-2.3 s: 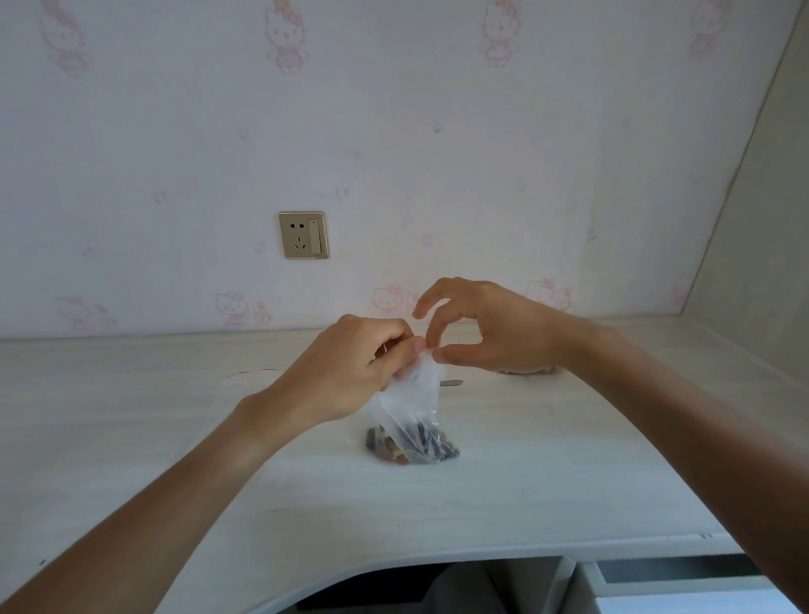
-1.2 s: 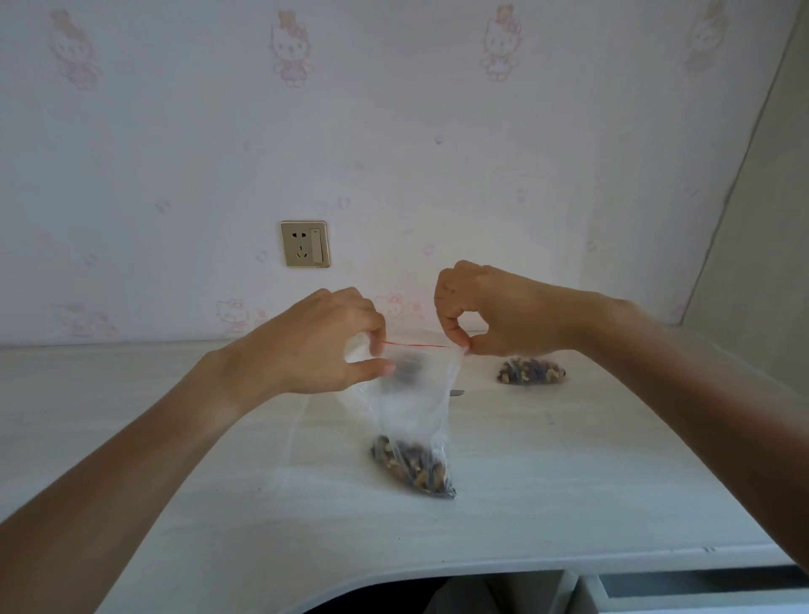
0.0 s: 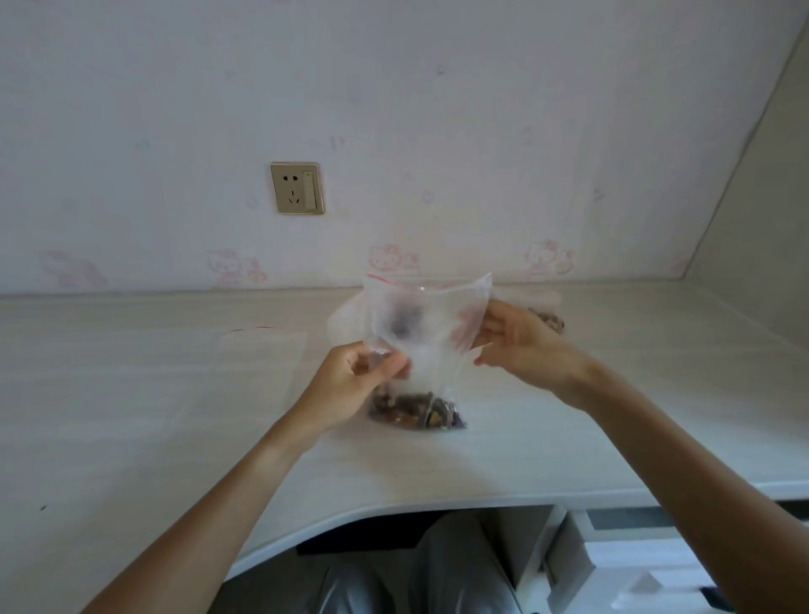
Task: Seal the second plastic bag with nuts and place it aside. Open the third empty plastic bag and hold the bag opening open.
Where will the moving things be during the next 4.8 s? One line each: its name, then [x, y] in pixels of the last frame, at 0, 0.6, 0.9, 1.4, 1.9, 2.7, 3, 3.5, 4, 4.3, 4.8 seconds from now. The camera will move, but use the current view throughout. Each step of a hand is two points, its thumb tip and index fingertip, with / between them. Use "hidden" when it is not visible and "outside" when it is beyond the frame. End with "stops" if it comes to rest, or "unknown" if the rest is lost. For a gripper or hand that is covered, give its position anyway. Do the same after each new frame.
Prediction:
clear zip bag with nuts: [421, 354] [488, 305] [539, 300] [528, 291] [537, 290] stops
clear zip bag with red strip: [234, 380] [234, 380] [234, 380] [234, 380] [234, 380] [238, 362] [290, 321] [390, 314] [398, 327] [405, 329] [418, 323]
left hand: [400, 358]/[405, 365] [433, 346]/[433, 337] [450, 409]/[459, 397] [453, 407]/[460, 401] [315, 333]/[313, 331] [209, 344]/[208, 350] [260, 309]/[247, 312] [361, 312]/[349, 311] [360, 318]/[348, 327] [368, 302]/[346, 310] [368, 308]/[375, 311]
right hand: [483, 360]/[457, 322] [506, 330]/[491, 347] [550, 318]/[543, 335] [542, 302]/[552, 314] [466, 337]/[461, 335] [393, 424]/[391, 423] [388, 348]/[389, 331] [426, 269]/[425, 268] [452, 278]/[450, 273] [467, 286]/[477, 299] [464, 295]/[467, 308]

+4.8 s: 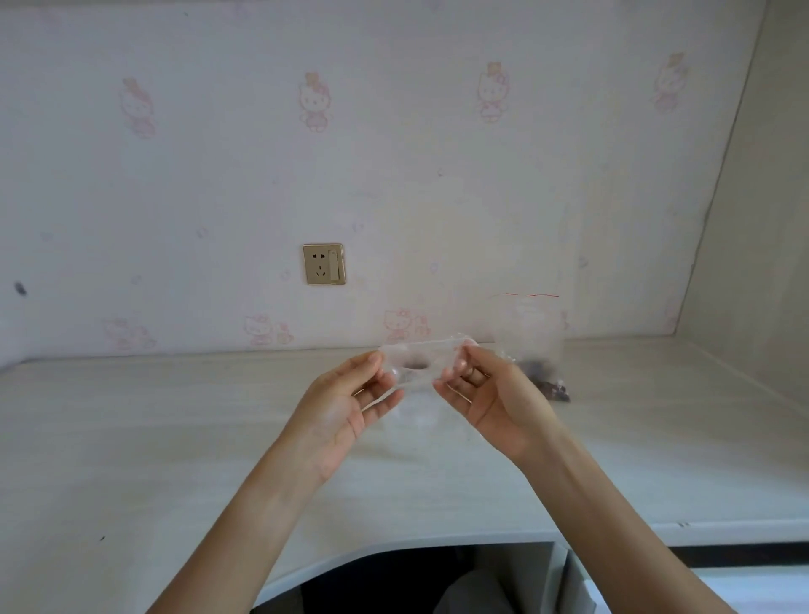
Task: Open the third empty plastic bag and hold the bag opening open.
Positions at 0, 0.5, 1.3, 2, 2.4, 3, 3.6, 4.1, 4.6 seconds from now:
clear zip bag with red strip: [421, 367] [420, 372] [412, 377] [426, 374] [416, 383] [388, 369] [415, 377] [434, 385] [421, 390]
left hand: [383, 359]/[389, 361] [400, 374]/[389, 376] [394, 381]/[365, 382] [392, 373]/[396, 371] [384, 376]/[378, 383] [368, 369]/[352, 383] [383, 385]/[378, 381] [403, 382]/[402, 385] [411, 397]/[388, 407]
right hand: [460, 348]/[462, 358] [440, 377]/[449, 376] [439, 374]/[433, 380] [458, 369]/[458, 367] [450, 374]/[455, 384] [417, 372]/[418, 377] [453, 382]/[449, 378] [460, 377]/[457, 379] [435, 398]/[442, 397]

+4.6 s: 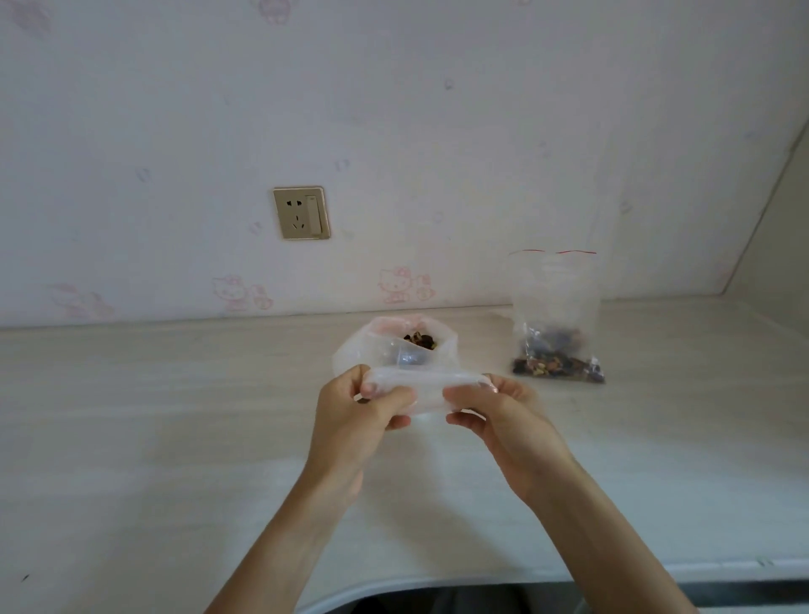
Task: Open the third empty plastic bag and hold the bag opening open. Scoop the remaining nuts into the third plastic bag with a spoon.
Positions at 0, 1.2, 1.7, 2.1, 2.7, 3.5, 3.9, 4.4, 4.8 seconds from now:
clear zip bag with red strip: [423, 386] [426, 411] [424, 448] [421, 453] [428, 448] stops
small metal spoon: hidden [429, 378] [429, 378] [429, 378] [429, 378] [442, 342] [447, 335] [441, 328] [442, 344]
thin white plastic bag of nuts: [397, 347] [397, 347] [397, 347] [397, 347] [397, 347] [396, 366] [396, 363] [401, 368] [407, 361]
left hand: [411, 394]/[382, 405] [398, 414]/[420, 412] [423, 487]/[411, 436] [425, 477]/[416, 425] [389, 360]/[384, 363] [379, 339]/[364, 357] [378, 337]/[364, 347] [396, 338]/[392, 342] [405, 322]/[398, 331]
right hand: [443, 396]/[451, 393] [461, 402]/[436, 418] [433, 461]/[436, 431] [432, 463]/[436, 438] [460, 363]/[477, 365] [459, 322]/[452, 339] [468, 310]/[461, 333] [455, 316]/[450, 333] [472, 335]/[453, 346]

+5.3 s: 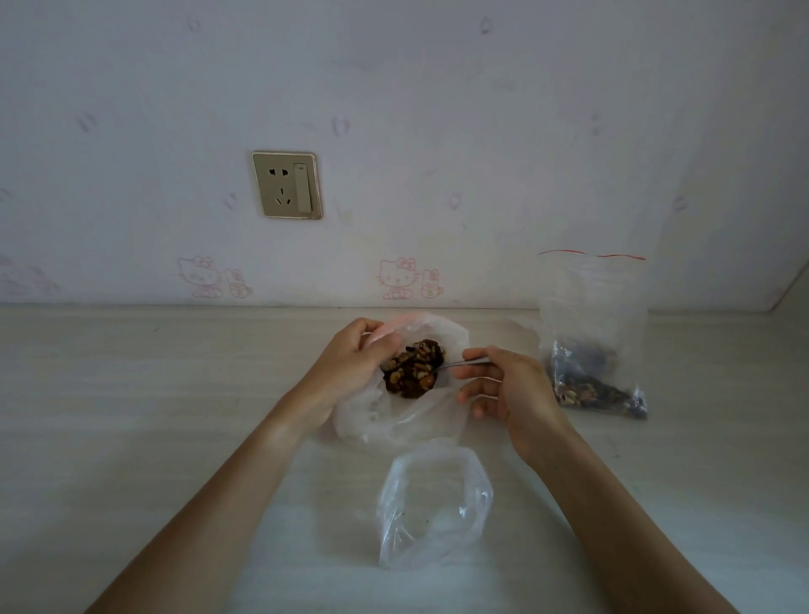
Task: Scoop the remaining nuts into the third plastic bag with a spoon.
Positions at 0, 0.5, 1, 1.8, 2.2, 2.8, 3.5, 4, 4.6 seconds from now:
small metal spoon: [455, 365] [453, 356] [488, 398] [523, 521] [494, 401] [470, 365] [459, 375] [457, 373] [458, 349]
left hand: [403, 331]/[395, 331] [374, 353]/[371, 329] [416, 473]/[380, 483] [403, 462]/[398, 488] [384, 414]/[366, 439] [381, 371]/[371, 389] [396, 363]/[385, 370] [387, 358]/[379, 360] [357, 363]/[342, 342]
right hand: [488, 353]/[463, 361] [492, 346]/[463, 353] [550, 372]/[515, 384] [564, 493]/[518, 500] [548, 373]/[514, 389] [493, 338]/[471, 361] [487, 360]/[464, 371] [493, 361]/[468, 369] [507, 337]/[476, 345]

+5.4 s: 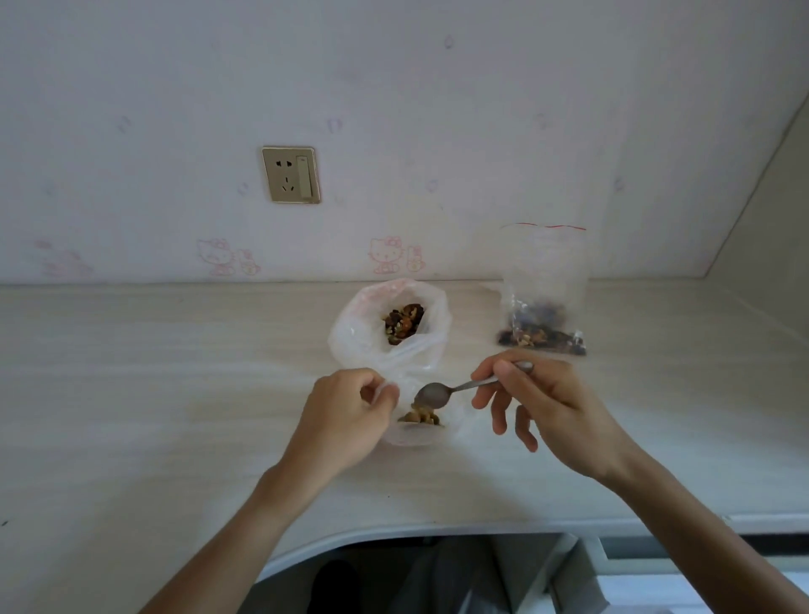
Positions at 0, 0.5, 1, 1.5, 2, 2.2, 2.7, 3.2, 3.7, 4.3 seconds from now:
small metal spoon: [468, 385] [469, 369] [453, 317] [443, 306] [447, 307] [447, 312] [440, 321] [440, 311] [443, 298] [471, 356]
thin white plastic bag of nuts: [391, 328] [391, 328] [391, 328] [391, 328] [402, 336] [404, 337] [404, 338] [400, 335] [403, 326] [403, 326]
left hand: [390, 384]/[382, 413] [386, 383]/[367, 409] [379, 342]/[370, 351] [393, 285]/[361, 269] [390, 294]/[385, 300] [389, 294]/[391, 295] [391, 294]/[400, 302] [391, 290]/[389, 284] [375, 303]/[374, 289] [404, 377]/[401, 383]
right hand: [503, 360]/[475, 382] [505, 343]/[481, 365] [493, 304]/[470, 313] [461, 292]/[445, 306] [464, 289]/[453, 311] [464, 290]/[455, 315] [464, 314]/[447, 318] [471, 308]/[452, 310] [483, 291]/[461, 295] [524, 334]/[500, 349]

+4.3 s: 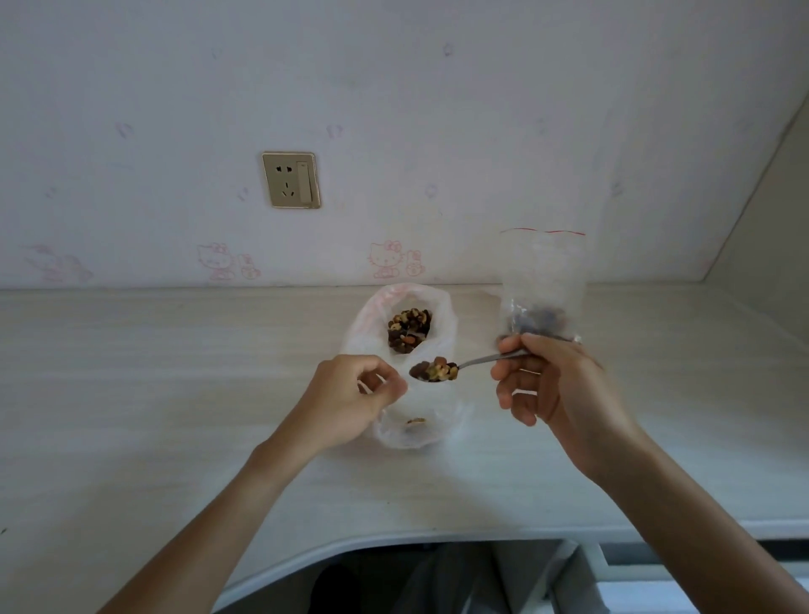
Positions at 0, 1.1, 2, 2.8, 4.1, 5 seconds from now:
small metal spoon: [470, 362] [464, 319] [439, 337] [441, 324] [441, 394] [442, 323]
left hand: [404, 383]/[401, 389] [374, 321]/[349, 322] [383, 322]/[383, 333] [371, 301]/[367, 317] [389, 382]/[379, 399] [365, 319]/[343, 314]
right hand: [523, 340]/[500, 355] [497, 308]/[476, 317] [467, 327]/[450, 335] [477, 318]/[458, 322] [462, 380]/[439, 392] [468, 310]/[451, 321]

